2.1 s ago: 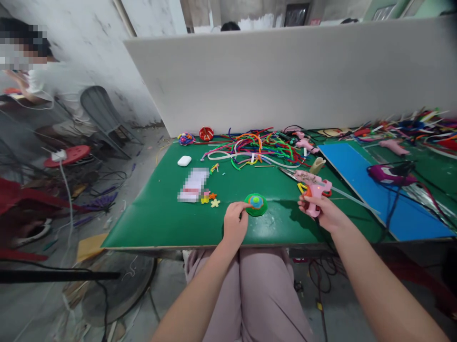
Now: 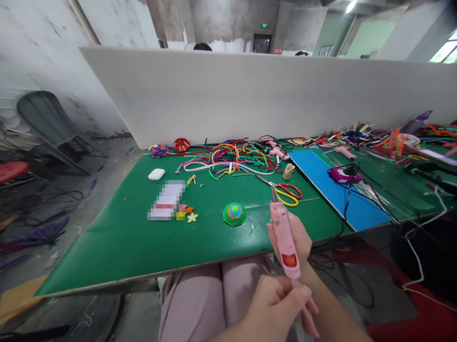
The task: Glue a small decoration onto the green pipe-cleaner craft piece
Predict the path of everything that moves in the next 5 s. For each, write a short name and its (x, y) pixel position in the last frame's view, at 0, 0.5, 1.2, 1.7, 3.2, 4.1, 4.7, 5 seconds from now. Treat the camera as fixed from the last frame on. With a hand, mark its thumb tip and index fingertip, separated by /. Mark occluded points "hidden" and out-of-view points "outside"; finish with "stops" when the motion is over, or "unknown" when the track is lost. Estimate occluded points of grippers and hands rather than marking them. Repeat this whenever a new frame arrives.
pink hot glue gun: (284, 237) (283, 249) (278, 236) (274, 231) (293, 201) (288, 202) (282, 202) (284, 201)
left hand: (308, 285)/(314, 315) (331, 312)/(341, 341) outside/(327, 279) (336, 340)/(339, 306) outside (227, 324)/(229, 331) (242, 227)/(234, 197) (240, 225)/(233, 197)
right hand: (275, 227)/(272, 224) (266, 236)/(260, 241) (263, 246)/(269, 266) (269, 248)/(264, 256) (284, 204)/(291, 215) (279, 205)/(277, 211) (274, 205)/(273, 210) (277, 202)/(282, 216)

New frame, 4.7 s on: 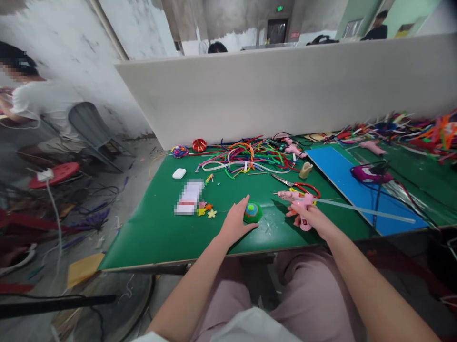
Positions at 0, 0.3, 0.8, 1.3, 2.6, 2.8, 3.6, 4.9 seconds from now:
pink hot glue gun: (299, 201) (301, 201) (302, 202) (303, 193) (314, 182) (300, 191) (285, 198) (289, 201)
left hand: (258, 225)/(250, 196) (257, 222)/(249, 196) (257, 223)/(249, 196) (256, 224)/(250, 198) (257, 224)/(251, 197) (258, 225)/(251, 198) (251, 221)/(244, 199) (214, 215)/(211, 212)
right hand: (291, 205)/(290, 209) (294, 201)/(299, 215) (294, 203)/(300, 218) (294, 196)/(305, 208) (303, 184)/(305, 194) (294, 192)/(291, 196) (280, 209)/(281, 214) (289, 213)/(287, 219)

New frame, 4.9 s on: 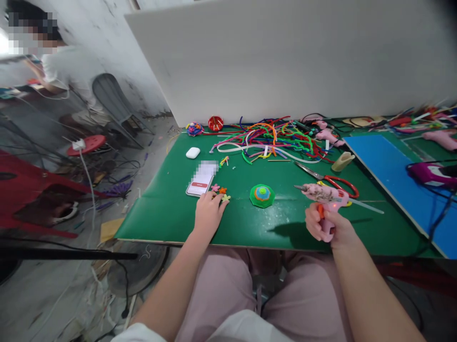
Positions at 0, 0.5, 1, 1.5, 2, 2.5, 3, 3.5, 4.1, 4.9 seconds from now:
pink hot glue gun: (326, 198) (322, 196) (321, 195) (320, 194) (320, 193) (313, 194) (314, 194) (314, 194) (316, 194) (297, 200)
small pale yellow-green flower: (226, 199) (236, 205) (239, 205) (228, 196) (224, 195) (212, 193) (193, 187) (238, 196) (257, 183) (251, 179)
left hand: (227, 200)/(224, 196) (229, 208)/(234, 204) (234, 211)/(238, 205) (227, 200)/(225, 197) (223, 198)/(224, 196) (209, 193)/(207, 192) (193, 188)/(191, 187) (240, 195)/(240, 190) (261, 186)/(260, 183) (254, 182)/(253, 175)
right hand: (324, 213)/(318, 220) (320, 209)/(311, 213) (314, 205)/(302, 206) (312, 204)/(303, 206) (311, 202)/(303, 205) (304, 201)/(301, 206) (304, 202)/(302, 207) (304, 201)/(301, 206) (305, 202)/(302, 207) (284, 209)/(289, 220)

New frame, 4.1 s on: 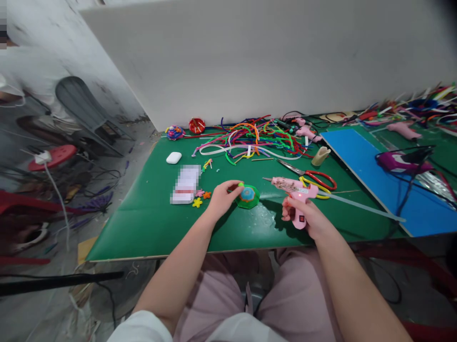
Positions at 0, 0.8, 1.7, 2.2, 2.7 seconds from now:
pink hot glue gun: (296, 191) (279, 198) (290, 186) (279, 184) (269, 181)
left hand: (243, 187)/(243, 184) (236, 184)/(235, 177) (236, 185)/(236, 177) (238, 188)/(238, 181) (236, 187)/(237, 181)
right hand: (286, 199)/(284, 205) (268, 208)/(274, 218) (275, 197)/(276, 195) unknown

